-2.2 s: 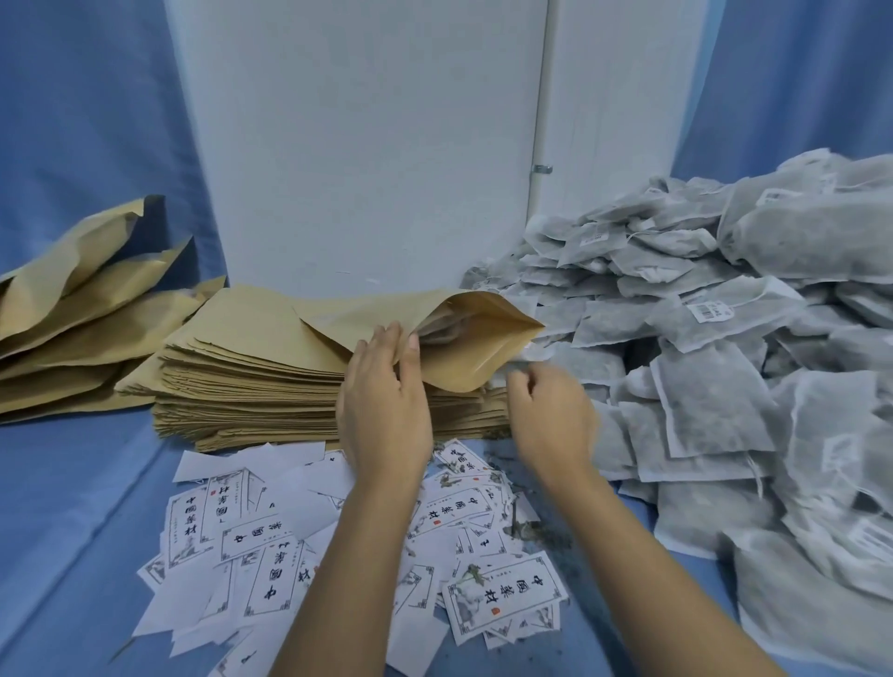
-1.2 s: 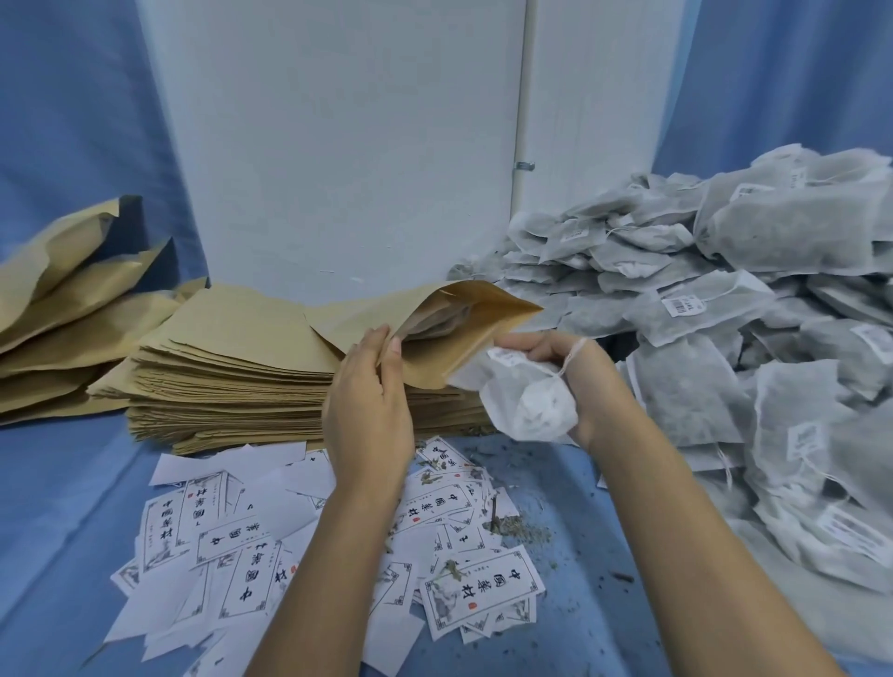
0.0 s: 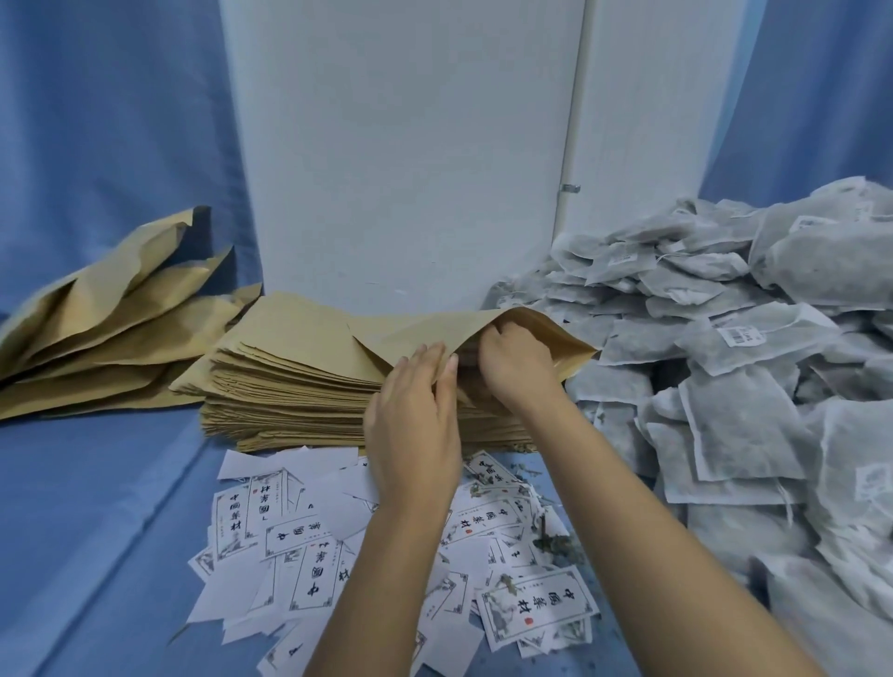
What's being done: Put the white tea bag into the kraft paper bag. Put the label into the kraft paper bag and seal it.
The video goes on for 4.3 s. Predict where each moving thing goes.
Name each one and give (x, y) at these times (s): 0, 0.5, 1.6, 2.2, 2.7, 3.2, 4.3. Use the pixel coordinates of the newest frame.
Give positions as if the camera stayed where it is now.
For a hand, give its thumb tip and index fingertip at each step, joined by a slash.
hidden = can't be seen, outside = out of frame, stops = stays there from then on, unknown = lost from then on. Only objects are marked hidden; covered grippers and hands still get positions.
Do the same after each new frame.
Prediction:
kraft paper bag: (449, 338) (452, 339) (455, 352) (448, 344) (446, 347) (440, 340) (459, 356)
printed paper label: hidden hidden (412, 501) (453, 385) (461, 373) (455, 369) hidden
left hand: (453, 358)/(447, 338) (435, 354)/(427, 339) (397, 356)/(403, 343) (392, 359)/(400, 346) (405, 364)/(409, 349) (417, 365)/(421, 350) (412, 350)/(428, 376)
right hand: (496, 324)/(485, 338) (489, 336)/(468, 344) (427, 519)/(393, 476) (498, 373)/(486, 361) (498, 379)/(472, 363) (457, 368)/(459, 356) (411, 369)/(400, 448)

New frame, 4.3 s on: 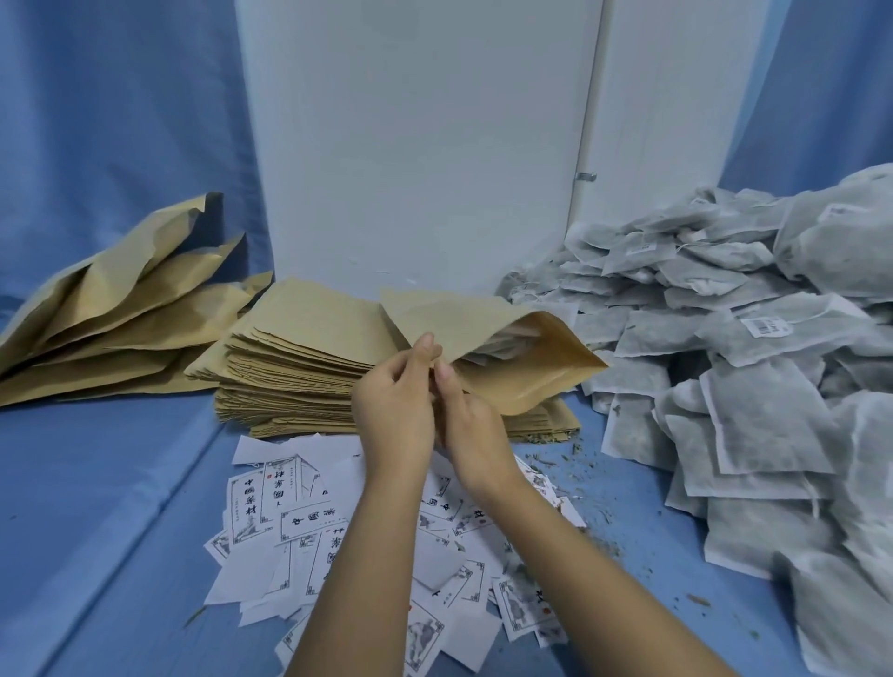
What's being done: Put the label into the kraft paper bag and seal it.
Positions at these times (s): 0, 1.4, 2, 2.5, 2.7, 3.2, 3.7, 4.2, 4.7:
kraft paper bag: (477, 342) (474, 348) (472, 349) (470, 348) (464, 349) (454, 349) (447, 349) (433, 347) (413, 349)
left hand: (429, 336)/(445, 362) (450, 380)/(431, 391) (452, 383)/(433, 390) (447, 371)/(447, 386) (439, 380)/(436, 387) (439, 376)/(434, 387) (444, 375)/(442, 389) (445, 377)/(446, 398) (423, 375)/(415, 390)
right hand: (429, 355)/(416, 435) (469, 376)/(477, 395) (491, 377)/(491, 391) (477, 374)/(470, 394) (479, 374)/(470, 395) (463, 377)/(468, 394) (471, 380)/(479, 389) (457, 380)/(460, 399) (460, 387)/(476, 399)

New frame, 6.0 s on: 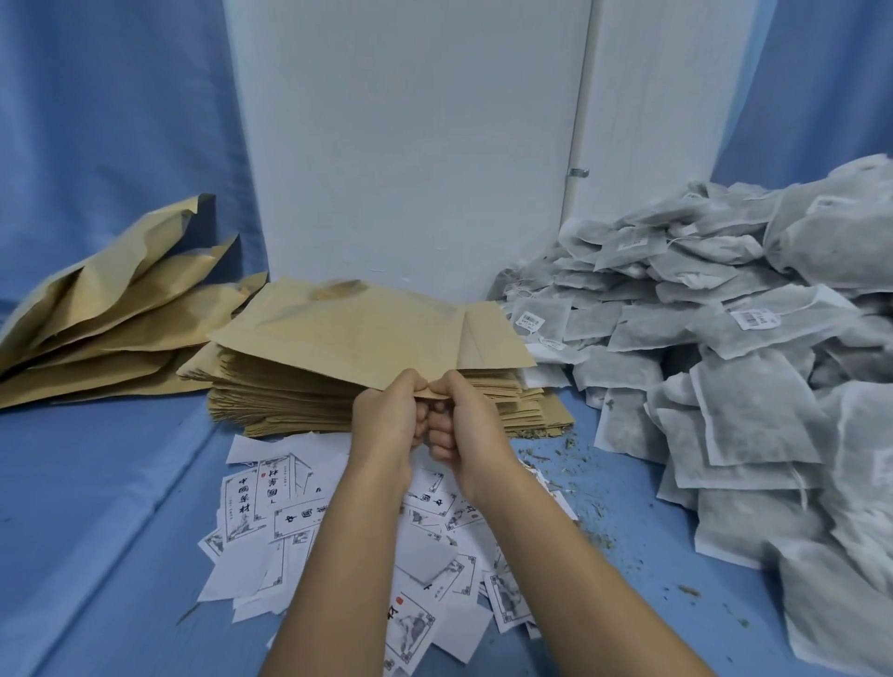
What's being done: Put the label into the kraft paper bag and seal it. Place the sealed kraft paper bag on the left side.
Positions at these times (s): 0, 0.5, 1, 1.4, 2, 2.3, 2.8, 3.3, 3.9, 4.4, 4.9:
kraft paper bag: (356, 332) (360, 332) (388, 343) (406, 342) (461, 346) (470, 346) (416, 341) (404, 351) (371, 341) (193, 220) (58, 244)
left hand: (424, 385)/(428, 401) (404, 369)/(410, 392) (424, 378)/(431, 402) (419, 375)/(427, 397) (427, 371)/(422, 390) (420, 365)/(414, 389) (323, 359)/(346, 395) (312, 362)/(325, 391) (362, 382)/(364, 368) (201, 265)/(197, 254) (76, 238)/(95, 237)
right hand: (427, 391)/(437, 410) (440, 381)/(451, 401) (450, 387)/(461, 400) (452, 380)/(463, 397) (448, 381)/(457, 404) (452, 381)/(462, 393) (485, 379)/(496, 392) (481, 377)/(493, 386) (451, 381)/(447, 395) (291, 285)/(295, 275) (147, 234)/(169, 230)

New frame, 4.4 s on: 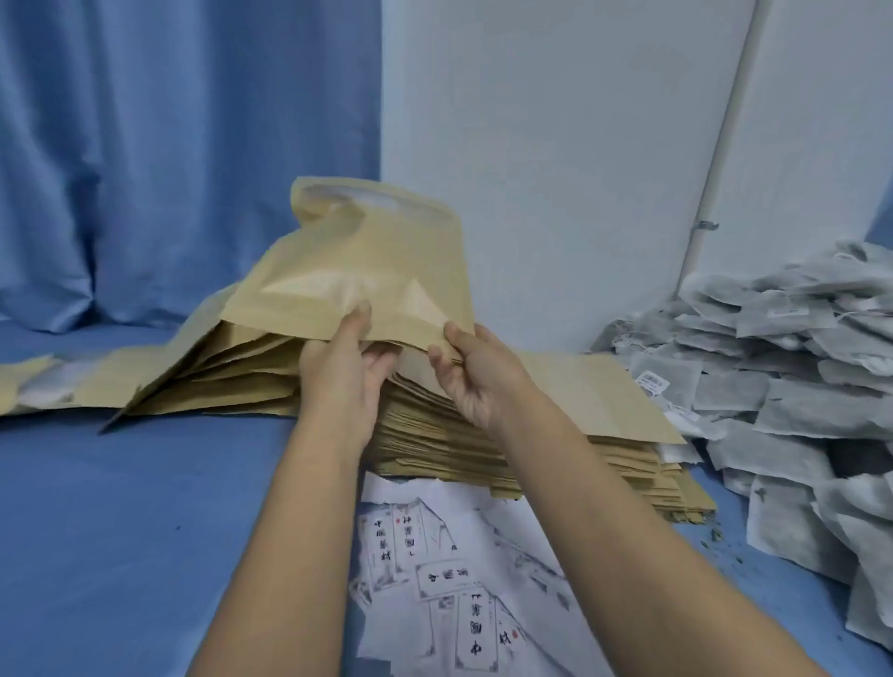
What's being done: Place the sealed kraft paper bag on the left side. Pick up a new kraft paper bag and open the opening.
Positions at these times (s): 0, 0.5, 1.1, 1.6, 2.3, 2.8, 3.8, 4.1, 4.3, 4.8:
kraft paper bag: (363, 268) (232, 275) (221, 320) stops
kraft paper bag: (572, 394) (572, 394) (572, 394) (517, 387) (487, 384) (486, 383) (508, 381) (537, 389) (521, 391) (561, 294)
left hand: (371, 312)/(365, 300) (251, 272)/(261, 270) (415, 348)/(426, 333) (453, 397)/(463, 405) (582, 450)/(594, 424) (578, 448)/(584, 431) (594, 434)/(604, 425) (557, 437)/(585, 404) (509, 435)/(529, 392) (584, 396)/(615, 423)
right hand: (441, 334)/(447, 325) (313, 274)/(324, 268) (465, 421)/(490, 420) (591, 439)/(552, 424) (589, 448)/(586, 422) (592, 454)/(600, 446) (597, 462)/(607, 449) (624, 442)/(609, 442) (665, 451)/(647, 451) (607, 444)/(585, 364)

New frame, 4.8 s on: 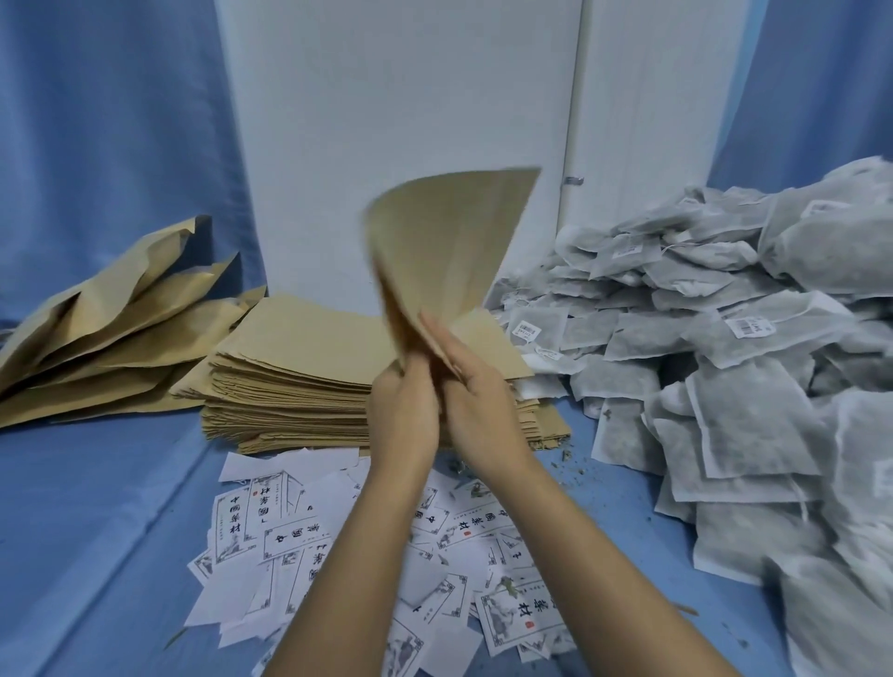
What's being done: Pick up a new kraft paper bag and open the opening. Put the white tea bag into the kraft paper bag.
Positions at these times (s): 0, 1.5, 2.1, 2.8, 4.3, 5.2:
kraft paper bag: (444, 258) (412, 337) (431, 351) (444, 323) (457, 339) (457, 344)
pair of white tea bags: hidden hidden hidden (545, 355) (543, 432) (553, 438)
left hand: (417, 344)/(448, 365) (398, 353)/(381, 337) (401, 348)/(403, 334) (399, 316)/(405, 307) (397, 336)/(413, 329) (399, 339)/(413, 336)
right hand: (446, 386)/(417, 313) (474, 371)/(487, 342) (549, 348)/(519, 345) (549, 363)/(537, 363) (565, 420)/(560, 429) (580, 413)/(578, 422)

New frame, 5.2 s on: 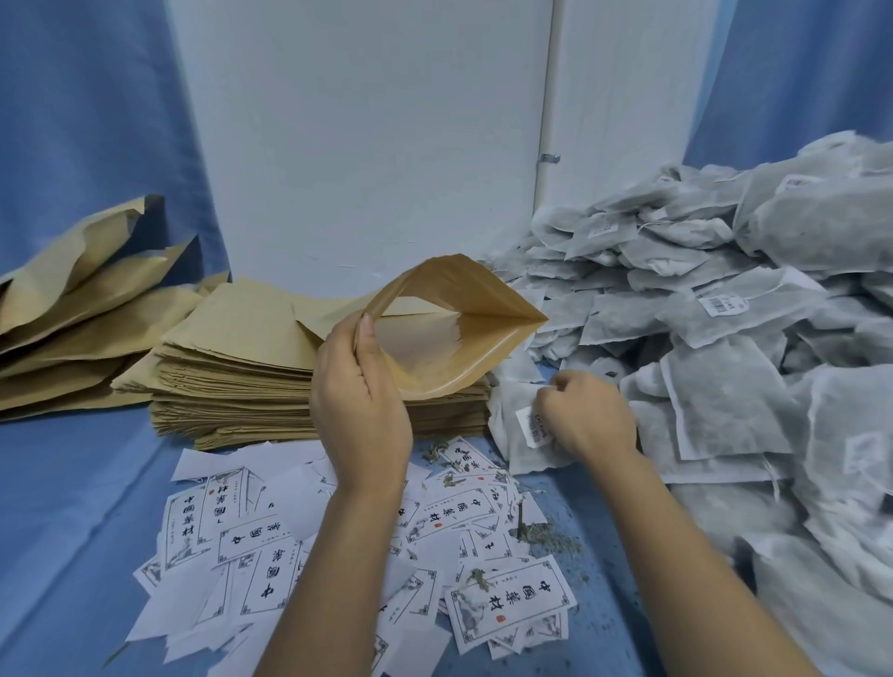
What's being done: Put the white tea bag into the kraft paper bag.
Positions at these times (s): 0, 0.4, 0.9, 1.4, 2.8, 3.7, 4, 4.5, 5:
kraft paper bag: (426, 328) (424, 327) (402, 316) (389, 319) (390, 319) (439, 327) (491, 319) stops
pair of white tea bags: (527, 423) (526, 424) (511, 428) (480, 357) (439, 357) (483, 323) stops
bunch of white tea bags: (726, 403) (726, 403) (726, 403) (726, 403) (726, 403) (726, 403) (726, 403) (726, 403) (666, 377)
left hand: (358, 323)/(376, 320) (353, 324)/(371, 316) (331, 322)/(344, 310) (416, 354)/(418, 332) (405, 340)/(409, 326) (408, 331)/(405, 310) (430, 324)/(435, 304) (431, 326)/(440, 312) (419, 325)/(429, 310)
right hand: (554, 397)/(553, 406) (526, 408)/(550, 378) (515, 401)/(491, 353) (493, 339)/(488, 343) (450, 322)/(458, 346) (548, 343)/(536, 361) (608, 376)/(589, 393) (699, 362)/(625, 375) (605, 378)/(589, 388)

